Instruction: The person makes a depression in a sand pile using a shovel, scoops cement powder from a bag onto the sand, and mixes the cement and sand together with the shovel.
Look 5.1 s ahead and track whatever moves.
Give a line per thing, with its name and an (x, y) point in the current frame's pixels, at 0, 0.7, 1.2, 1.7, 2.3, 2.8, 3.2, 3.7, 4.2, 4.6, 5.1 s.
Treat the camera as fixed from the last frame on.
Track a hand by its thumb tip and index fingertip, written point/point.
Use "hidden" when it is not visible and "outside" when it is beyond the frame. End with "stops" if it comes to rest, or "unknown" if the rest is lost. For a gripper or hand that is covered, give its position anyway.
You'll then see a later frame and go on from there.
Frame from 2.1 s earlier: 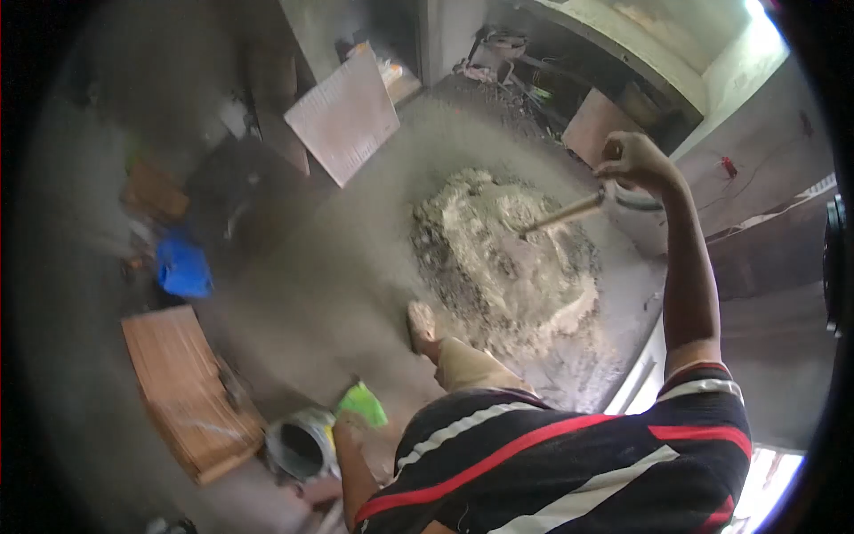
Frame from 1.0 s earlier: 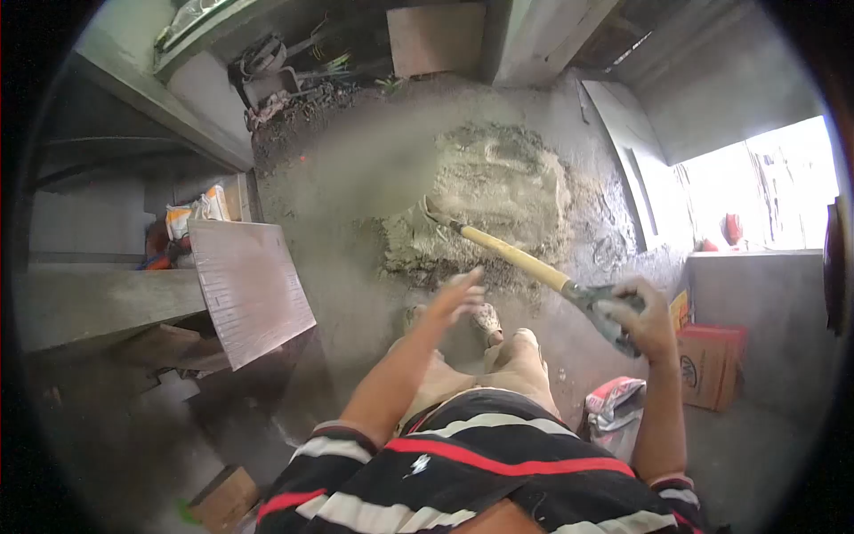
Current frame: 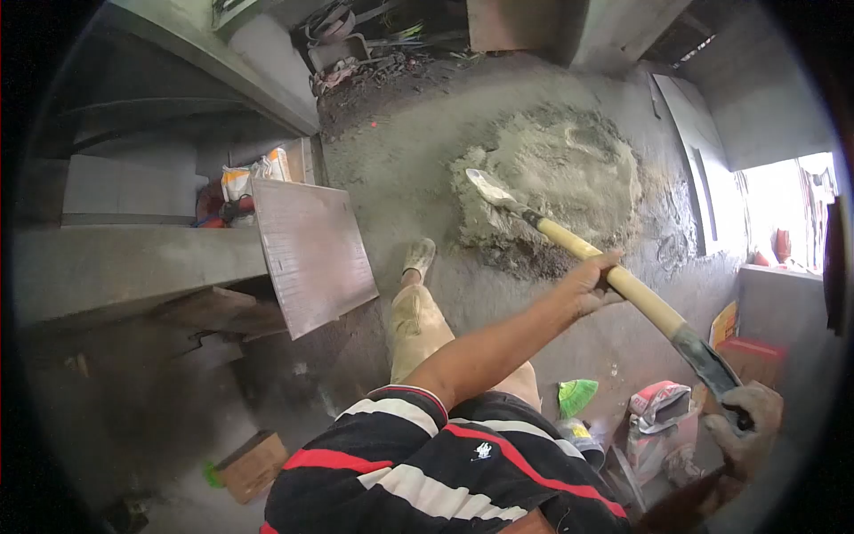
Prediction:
shovel with wooden shaft and D-grip: (598, 262) (457, 68) (463, 58) (446, 41) (457, 31) (455, 18) (454, 15) (445, 25) (440, 18) (440, 19) outside
left hand: (617, 250)/(618, 261) (160, 114)/(170, 114) (134, 21)/(106, 50) (146, 11)/(128, 28) (145, 8)/(124, 34) (142, 10)/(122, 37) (145, 10)/(125, 35) (145, 5)/(124, 31) (143, 4)/(122, 31) (144, 5)/(122, 32) (173, 1)/(159, 11)
right hand: (716, 423)/(731, 402) (534, 8)/(545, 8) outside outside outside outside outside outside outside outside outside

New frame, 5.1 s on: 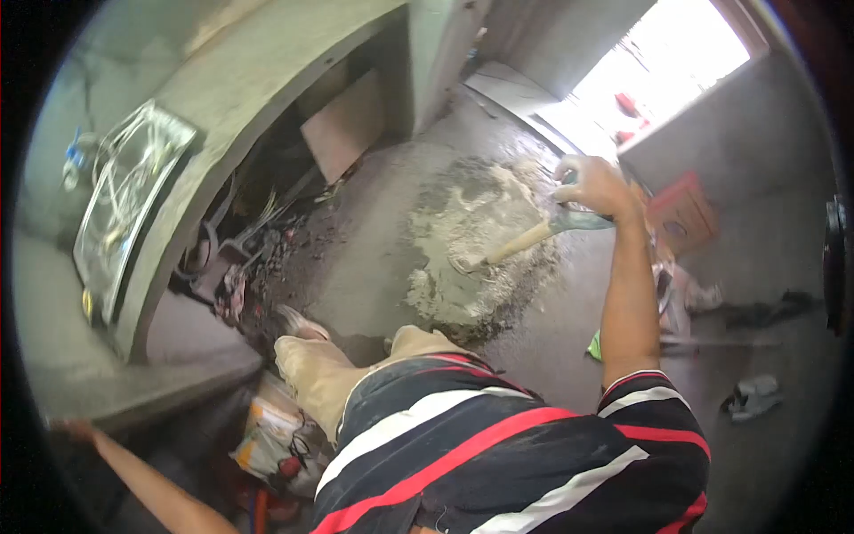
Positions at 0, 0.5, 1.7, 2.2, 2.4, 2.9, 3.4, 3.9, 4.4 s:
shovel with wooden shaft and D-grip: (523, 242) (571, 255) (623, 301) (639, 291) (644, 281) (660, 264) (667, 231) (637, 222) (634, 198)
left hand: (70, 375)/(65, 396) (157, 270)/(137, 263) (595, 291)/(592, 300) (618, 289)/(613, 293) (617, 278)/(611, 281) (630, 260)/(623, 263) (649, 231)/(645, 234) (611, 224)/(609, 227) (612, 196)/(610, 200)
right hand: (563, 198)/(567, 182) (622, 290)/(624, 271) (675, 335)/(673, 322) (702, 317)/(703, 306) (700, 304)/(698, 296) (707, 279)/(706, 273) (715, 249)/(714, 242) (689, 205)/(685, 199) (684, 189)/(683, 183)

